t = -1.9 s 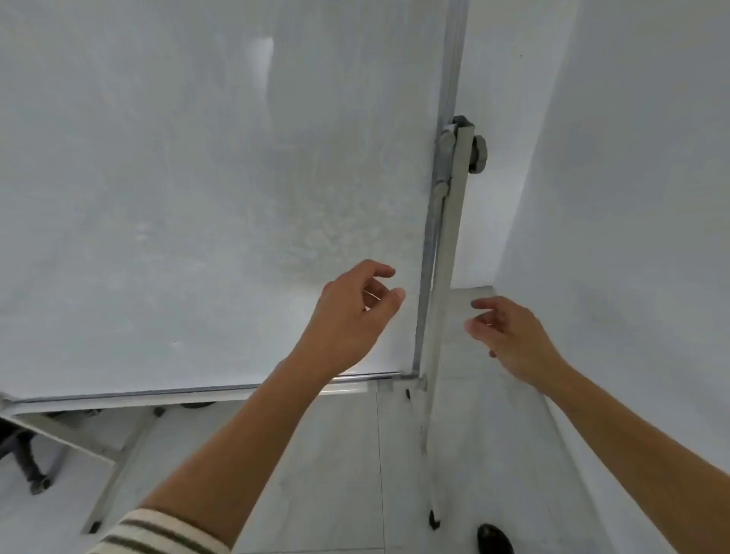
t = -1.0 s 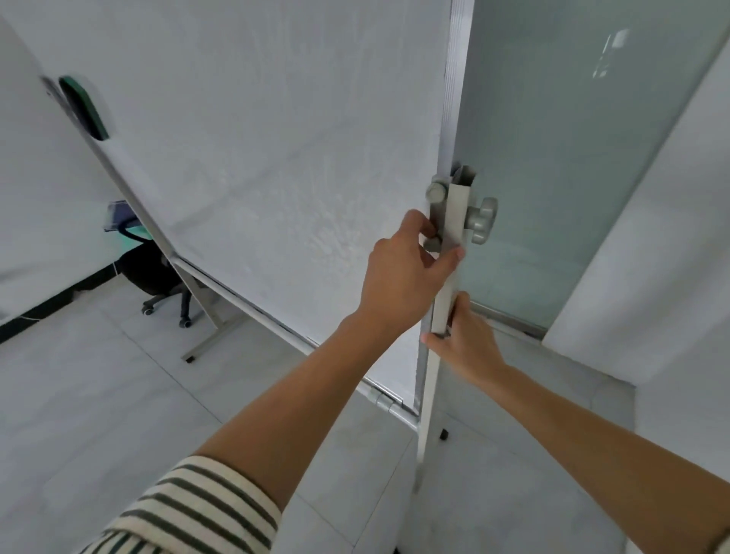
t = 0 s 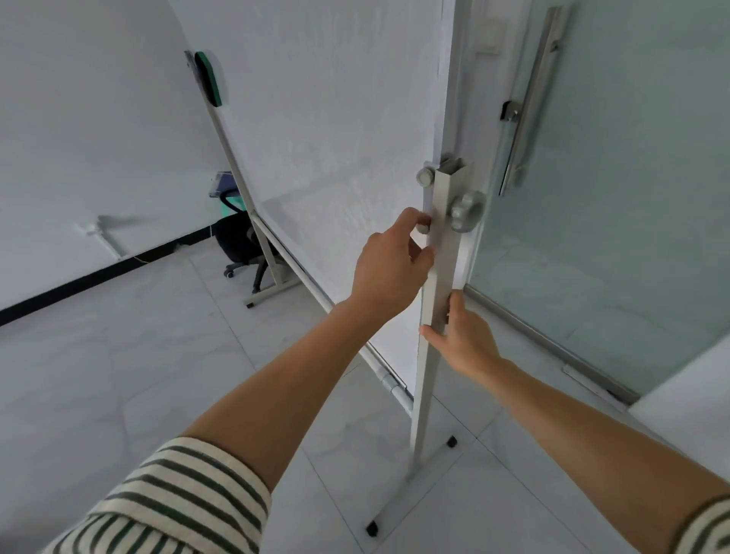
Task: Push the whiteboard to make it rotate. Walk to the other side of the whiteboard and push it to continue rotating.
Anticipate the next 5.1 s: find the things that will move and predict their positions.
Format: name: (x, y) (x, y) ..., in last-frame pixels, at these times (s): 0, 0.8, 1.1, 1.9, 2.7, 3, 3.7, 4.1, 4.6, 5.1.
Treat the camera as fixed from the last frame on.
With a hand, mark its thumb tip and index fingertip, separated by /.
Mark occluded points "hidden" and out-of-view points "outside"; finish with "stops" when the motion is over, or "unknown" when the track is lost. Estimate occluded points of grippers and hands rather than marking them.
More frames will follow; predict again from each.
wheeled whiteboard: (331, 143) (392, 208) (392, 208) (392, 208) (392, 208) (392, 208) (219, 81) (182, 87) (102, 109) (44, 118)
left hand: (432, 243)/(427, 226) (149, 518)/(149, 506) (5, 525)/(7, 512) (9, 291)/(10, 283) (101, 168)/(104, 168) (150, 121)/(154, 120) (203, 97)/(216, 96) (177, 106)/(195, 106) (107, 128)/(126, 129) (47, 136)/(68, 137)
right hand: (419, 327)/(443, 305) (335, 432)/(331, 425) (236, 396)/(238, 391) (164, 241)/(165, 240) (174, 175)/(175, 173) (198, 150)/(200, 147) (211, 127)/(217, 129) (196, 139)/(199, 139) (138, 164)/(138, 164) (88, 175)/(84, 174)

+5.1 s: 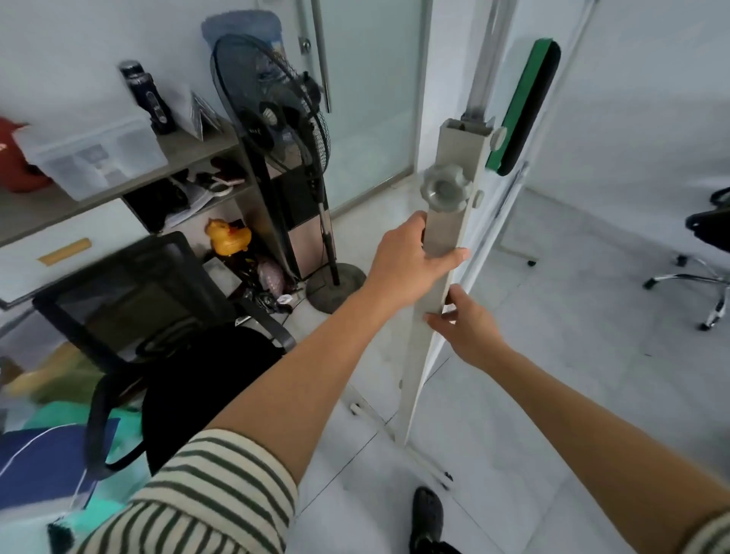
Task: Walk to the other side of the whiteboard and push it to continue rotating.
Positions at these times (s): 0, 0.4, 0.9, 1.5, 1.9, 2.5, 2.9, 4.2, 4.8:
wheeled whiteboard: (508, 154) (563, 222) (660, 508) hidden hidden hidden hidden hidden hidden
left hand: (467, 251)/(442, 233) (492, 376)/(454, 341) outside unknown
right hand: (426, 314)/(438, 306) (438, 423)/(458, 432) outside unknown

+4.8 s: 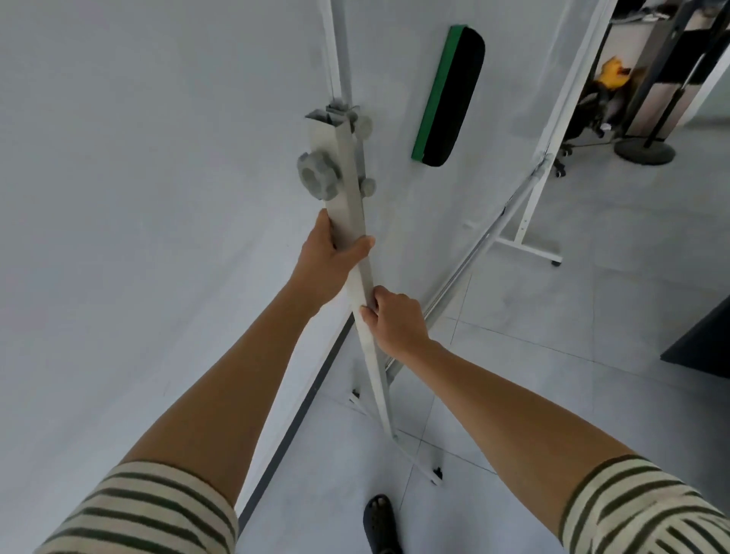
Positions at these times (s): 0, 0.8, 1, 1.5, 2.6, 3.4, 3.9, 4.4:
wheeled whiteboard: (462, 143) (282, 322) (204, 412) outside hidden hidden hidden hidden
left hand: (372, 237)/(352, 221) (178, 507)/(169, 449) outside unknown
right hand: (362, 301)/(373, 303) (217, 528)/(246, 515) outside outside unknown

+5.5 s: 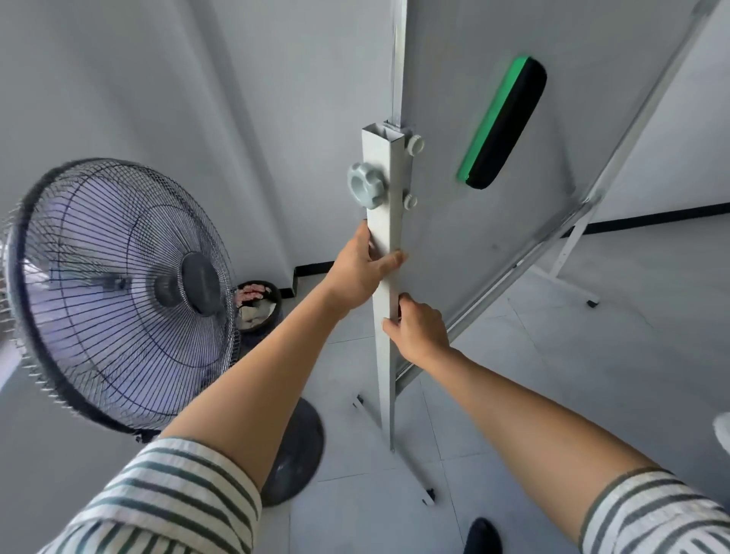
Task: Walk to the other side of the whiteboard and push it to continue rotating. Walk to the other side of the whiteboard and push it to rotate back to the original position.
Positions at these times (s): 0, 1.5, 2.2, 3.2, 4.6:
wheeled whiteboard: (519, 148) outside outside hidden (405, 373)
left hand: (409, 255)/(389, 241) outside unknown
right hand: (387, 318)/(401, 319) outside unknown

